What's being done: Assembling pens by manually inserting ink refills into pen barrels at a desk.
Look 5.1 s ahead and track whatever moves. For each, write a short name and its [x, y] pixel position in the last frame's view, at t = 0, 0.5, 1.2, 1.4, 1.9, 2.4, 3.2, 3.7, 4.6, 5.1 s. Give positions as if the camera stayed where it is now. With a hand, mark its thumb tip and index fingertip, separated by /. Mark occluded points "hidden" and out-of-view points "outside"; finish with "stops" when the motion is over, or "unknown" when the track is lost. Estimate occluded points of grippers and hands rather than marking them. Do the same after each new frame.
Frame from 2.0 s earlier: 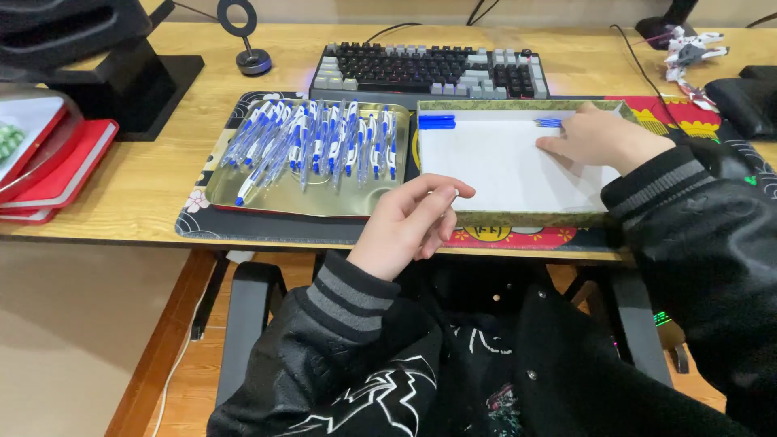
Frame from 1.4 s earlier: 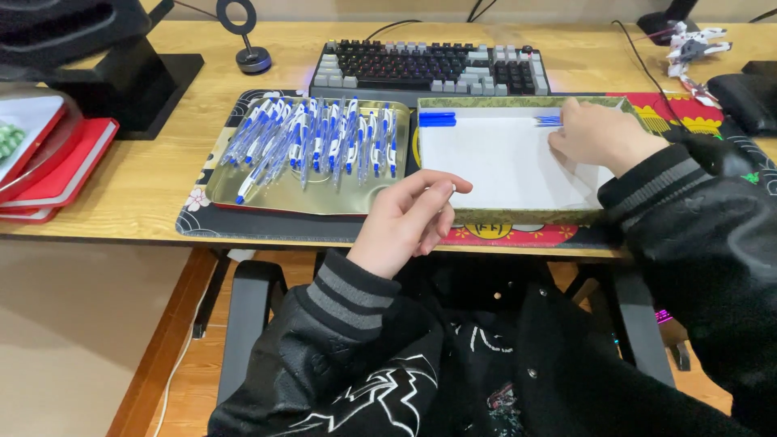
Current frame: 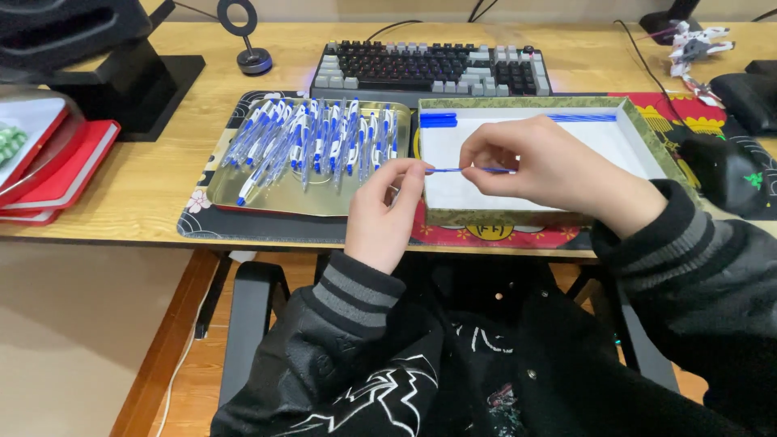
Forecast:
clear pen barrel with white clip: [410, 180] [419, 197] [424, 206] [426, 207] [423, 206] [434, 212] stops
black computer mouse: [726, 174] [726, 174] [726, 174] [726, 174] [726, 174] [724, 150] [730, 154] [727, 156] [724, 154] [720, 154]
left hand: [419, 165]/[433, 167] [444, 187]/[449, 187] [453, 195]/[456, 192] [451, 196]/[456, 195] [449, 197]/[452, 199] [461, 200]/[463, 205] [461, 203]/[464, 200] [463, 206]/[467, 211] stops
right hand: [469, 175]/[461, 167] [496, 139]/[480, 137] [441, 125]/[438, 114] [430, 145]/[431, 127] [581, 83]/[575, 78] [697, 150]/[724, 125] [707, 155]/[738, 133] [705, 156]/[721, 137] [704, 154]/[721, 133] [699, 154]/[725, 131]

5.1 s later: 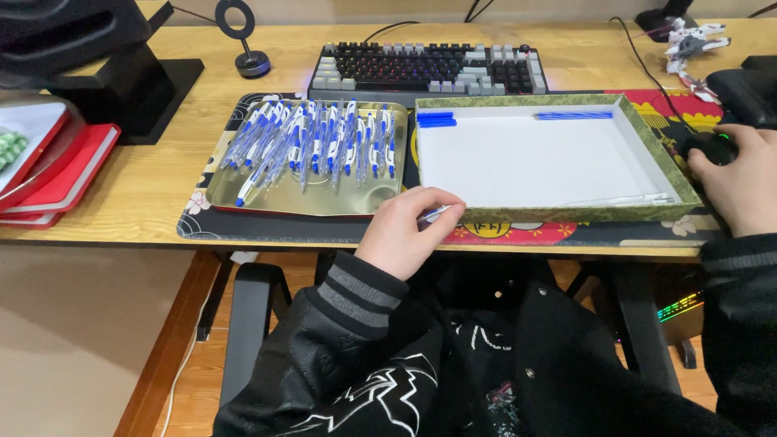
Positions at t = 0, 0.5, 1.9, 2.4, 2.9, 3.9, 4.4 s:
black computer mouse: [714, 151] [701, 148] [703, 147] [701, 148] [702, 148] [714, 149] [727, 170]
right hand: [696, 151]/[721, 128] [684, 149]/[698, 130] [683, 147]/[699, 127] [682, 148]/[698, 129] [684, 146]/[699, 128] [701, 146]/[737, 130] [634, 88]/[644, 61]

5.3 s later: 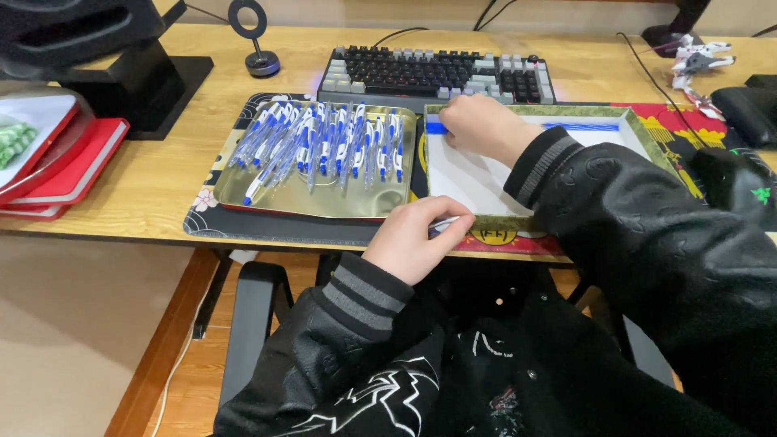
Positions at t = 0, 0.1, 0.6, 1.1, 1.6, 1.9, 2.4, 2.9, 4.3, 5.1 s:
clear pen barrel with white clip: [442, 223] [443, 223] [411, 190] [426, 192] [432, 197] [436, 198] [431, 195] [398, 223] [382, 207] [288, 154]
blue pen plunger: [438, 126] [439, 126] [469, 128] [492, 163] [483, 173] [473, 167] [454, 181] hidden hidden hidden
black computer mouse: [734, 182] [734, 182] [734, 182] [734, 182] [734, 182] [734, 182] [734, 182] [739, 158] [710, 167] [708, 165]
left hand: [467, 218]/[473, 216] [468, 218]/[474, 214] [432, 179]/[445, 178] [446, 185]/[456, 179] [447, 188]/[458, 190] [449, 187]/[458, 189] [448, 187]/[453, 180] [380, 159]/[384, 202] [349, 145]/[371, 166] [309, 171]/[317, 148]
right hand: [455, 136]/[456, 130] [458, 137]/[459, 129] [457, 109]/[457, 117] [457, 178]/[458, 181] [470, 178]/[463, 181] [474, 170]/[456, 155] [480, 183]/[460, 183] [718, 142]/[749, 128] [697, 170]/[719, 144] [695, 168]/[705, 147]

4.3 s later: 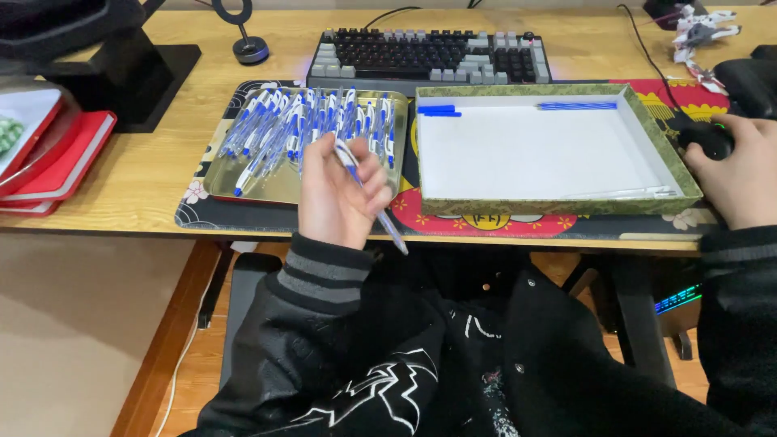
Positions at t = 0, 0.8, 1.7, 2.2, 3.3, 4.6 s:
clear pen barrel with white clip: [369, 194] [276, 144] hidden hidden hidden hidden
left hand: [333, 132]/[356, 153] [298, 160]/[305, 137] [296, 155]/[294, 150] [301, 147]/[307, 139] [321, 152]/[329, 145] [323, 152]/[330, 146]
right hand: [695, 144]/[718, 117] [694, 142]/[703, 120] stops

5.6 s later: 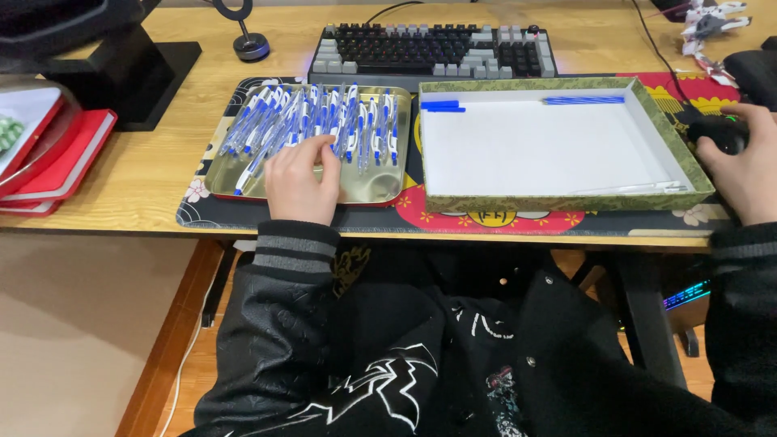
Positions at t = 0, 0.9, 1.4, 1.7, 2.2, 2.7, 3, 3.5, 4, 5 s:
black computer mouse: [720, 135] [720, 136] [746, 152] stops
clear pen barrel with white clip: [635, 188] [635, 188] [635, 188] [625, 185] [627, 186] [483, 139] [410, 120] [418, 131] [437, 145] [448, 153]
left hand: [327, 149]/[335, 142] [327, 149]/[335, 141] [327, 149]/[335, 142] [327, 149]/[335, 142] [331, 151]/[339, 144] [442, 171]/[459, 146] [385, 143]/[398, 118] [391, 146]/[409, 128] [409, 154]/[428, 143] [425, 165]/[438, 149]
right hand: [705, 141]/[726, 111] [705, 140]/[717, 116] [599, 157]/[594, 150] [584, 191]/[576, 194] [593, 194]/[588, 199] [514, 119]/[520, 113] [444, 182]/[435, 174] [436, 199]/[427, 205] [459, 181]/[448, 192] [506, 196]/[515, 205]

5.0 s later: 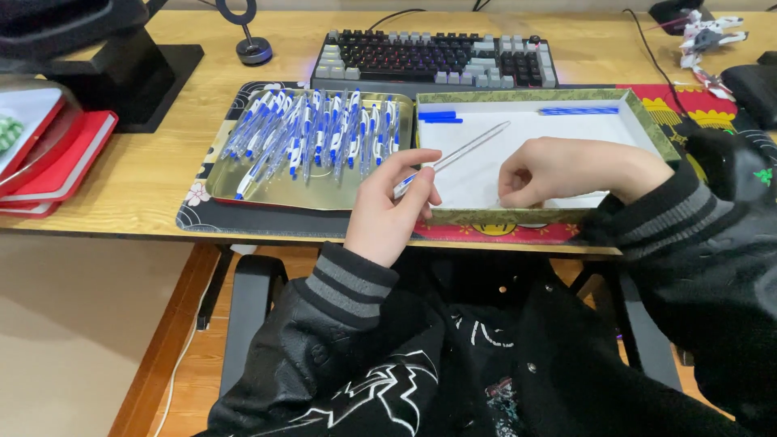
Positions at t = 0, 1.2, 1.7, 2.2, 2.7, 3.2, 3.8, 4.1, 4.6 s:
clear pen barrel with white clip: [449, 159] [393, 186] [450, 213] [464, 206] [465, 203] hidden hidden hidden hidden
blue ink refill: [578, 112] [578, 112] [578, 112] [578, 112] [572, 112] [569, 112] [574, 140] [586, 154] [598, 124]
left hand: [428, 171]/[440, 156] [381, 137]/[422, 156] [480, 198]/[493, 199] [479, 203]/[492, 203] [478, 201]/[490, 197] [463, 185]/[477, 180] [437, 168]/[454, 168] [432, 170]/[449, 170] [453, 181]/[467, 179]
right hand: [507, 202]/[515, 211] [710, 126]/[722, 126] [543, 174]/[537, 172] [492, 211]/[482, 201] [541, 138]/[543, 116] [568, 137]/[577, 133] [583, 147]/[575, 142] [574, 133]/[562, 135] [562, 137]/[554, 178]

